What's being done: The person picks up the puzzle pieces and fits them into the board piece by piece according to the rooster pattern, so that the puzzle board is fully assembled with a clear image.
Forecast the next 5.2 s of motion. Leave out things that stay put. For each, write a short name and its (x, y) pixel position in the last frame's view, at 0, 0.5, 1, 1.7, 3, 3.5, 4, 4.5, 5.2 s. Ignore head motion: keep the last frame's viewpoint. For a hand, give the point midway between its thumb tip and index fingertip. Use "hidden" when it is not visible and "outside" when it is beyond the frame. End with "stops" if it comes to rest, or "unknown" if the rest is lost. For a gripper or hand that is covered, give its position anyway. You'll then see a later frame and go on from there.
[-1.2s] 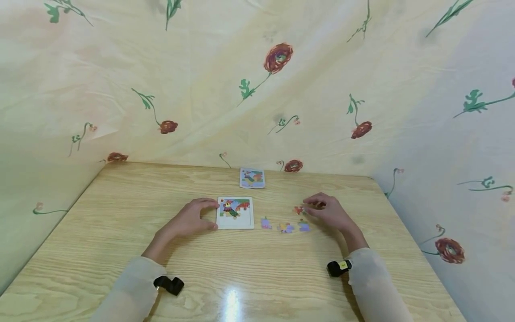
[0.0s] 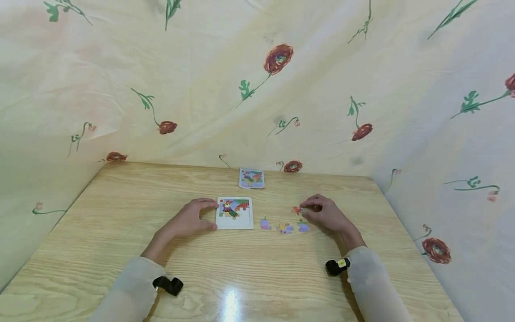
orange-red puzzle piece: (297, 210) (290, 208) (273, 206) (246, 208) (242, 209) stops
right hand: (310, 210) (303, 209) (284, 208) (257, 212) (255, 211) (251, 210) (250, 212) (252, 211) (277, 221)

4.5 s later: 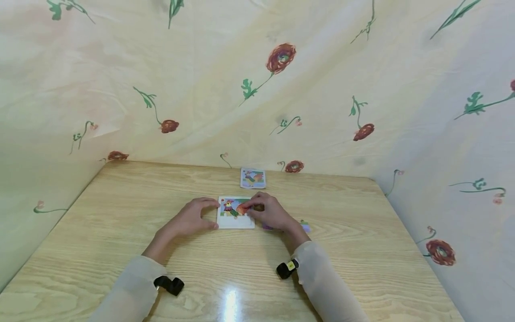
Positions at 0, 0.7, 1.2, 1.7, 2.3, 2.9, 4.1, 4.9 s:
purple corner puzzle piece: (266, 225) (266, 225) (266, 225) (266, 225) (260, 222) (237, 218) (226, 221) (223, 222)
right hand: (254, 210) (278, 221) (279, 226) (278, 228) (270, 224) (248, 219) (236, 221) (234, 221)

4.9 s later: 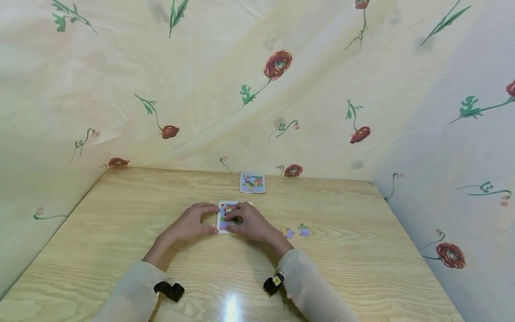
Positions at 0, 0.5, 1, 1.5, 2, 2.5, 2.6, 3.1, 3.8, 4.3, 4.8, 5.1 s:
yellow and purple puzzle piece: (288, 233) (288, 233) (288, 233) (287, 231) (287, 231) (287, 231) (287, 231) (277, 226) (250, 221) (236, 224) stops
right hand: (234, 224) (257, 221) (291, 224) (297, 230) (297, 232) (297, 232) (297, 232) (287, 227) (259, 223) (247, 223) stops

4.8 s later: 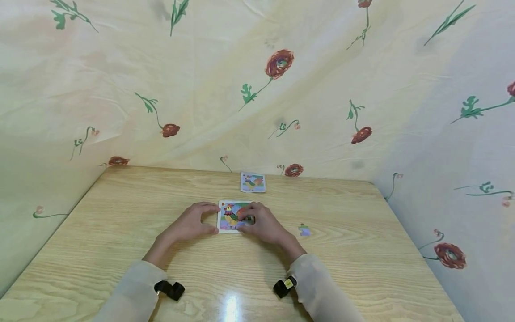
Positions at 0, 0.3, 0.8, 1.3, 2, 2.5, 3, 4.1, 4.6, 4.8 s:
green and purple puzzle piece: (305, 231) (305, 231) (305, 231) (305, 231) (305, 231) (305, 231) (307, 234) (287, 228) (261, 222) (254, 224)
right hand: (245, 225) (245, 224) (243, 225) (242, 227) (292, 225) (321, 228) (319, 232) (297, 229) (272, 224) (265, 225)

